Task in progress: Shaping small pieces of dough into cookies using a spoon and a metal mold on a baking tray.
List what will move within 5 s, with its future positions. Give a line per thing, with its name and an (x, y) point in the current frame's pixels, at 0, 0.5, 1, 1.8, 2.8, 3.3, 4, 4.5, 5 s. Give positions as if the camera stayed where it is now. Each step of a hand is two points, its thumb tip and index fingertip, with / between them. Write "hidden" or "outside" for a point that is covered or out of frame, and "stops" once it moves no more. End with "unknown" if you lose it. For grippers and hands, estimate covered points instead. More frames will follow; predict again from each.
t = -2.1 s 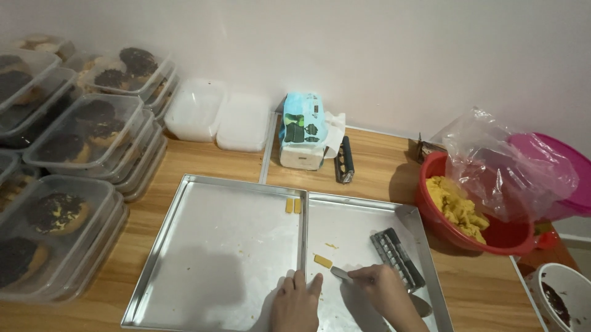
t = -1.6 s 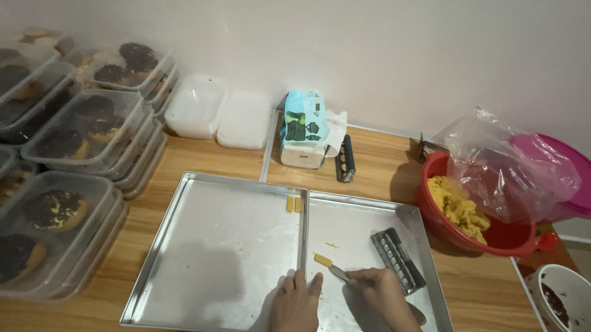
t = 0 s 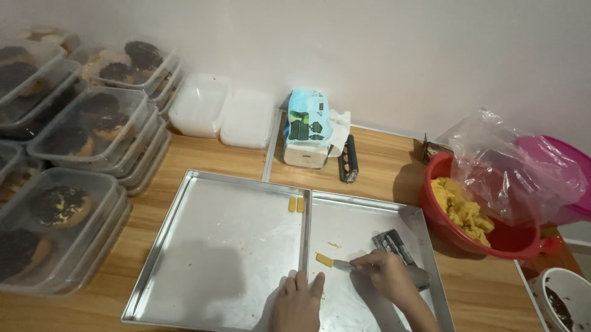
metal spoon: (379, 272) (381, 273) (377, 284) (376, 286) (374, 281) (377, 282) (375, 282) (371, 279) (370, 274)
right hand: (361, 267)/(351, 263) (366, 269)/(354, 266) (359, 276)/(349, 270) (354, 275)/(347, 269) (353, 271)/(347, 264) (357, 273)/(351, 266) (349, 270)/(345, 266) (342, 266)/(338, 262) (345, 263)/(339, 259)

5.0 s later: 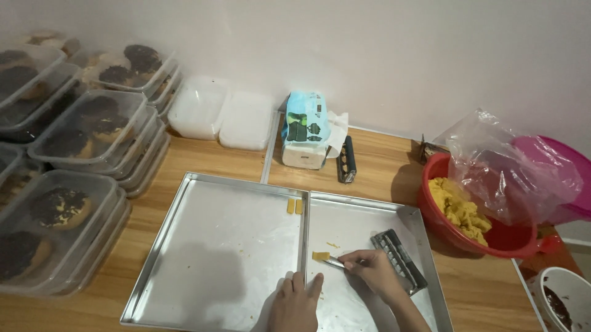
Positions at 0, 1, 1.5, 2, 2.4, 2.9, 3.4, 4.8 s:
metal spoon: (368, 274) (372, 277) (382, 290) (385, 295) stops
small rectangular yellow dough piece: (320, 255) (330, 264) (336, 282) (337, 289) (339, 291) (338, 288) (338, 281) (331, 283)
left hand: (304, 308)/(317, 278) (319, 289)/(313, 265) (342, 297)/(337, 276) (345, 293)/(342, 283) (343, 298)/(342, 285) (337, 299)/(338, 284) (327, 273)/(336, 272) (337, 288)/(326, 260)
right hand: (344, 264)/(338, 259) (348, 269)/(342, 265) (355, 285)/(345, 282) (355, 292)/(345, 288) (357, 293)/(348, 288) (358, 294)/(351, 285) (380, 288)/(357, 275) (369, 290)/(353, 284)

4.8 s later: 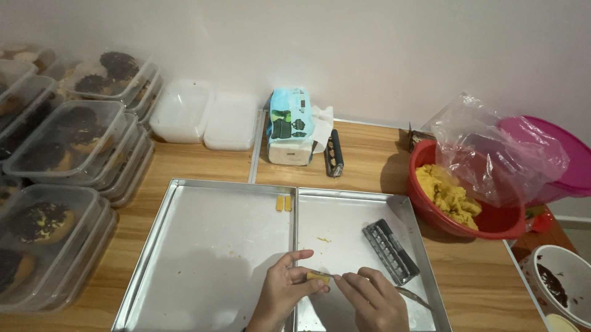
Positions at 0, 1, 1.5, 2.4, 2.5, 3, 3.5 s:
metal spoon: (371, 285) (372, 285) (371, 291) (348, 305) (347, 304) stops
left hand: (323, 281)/(313, 255) (325, 282)/(315, 255) (316, 267)/(315, 256) (323, 273)/(317, 256) stops
right hand: (354, 282)/(338, 277) (354, 283)/(338, 277) (360, 282)/(359, 262) (337, 300)/(335, 277) (339, 296)/(335, 277) (336, 300)/(335, 275) (335, 301)/(334, 278)

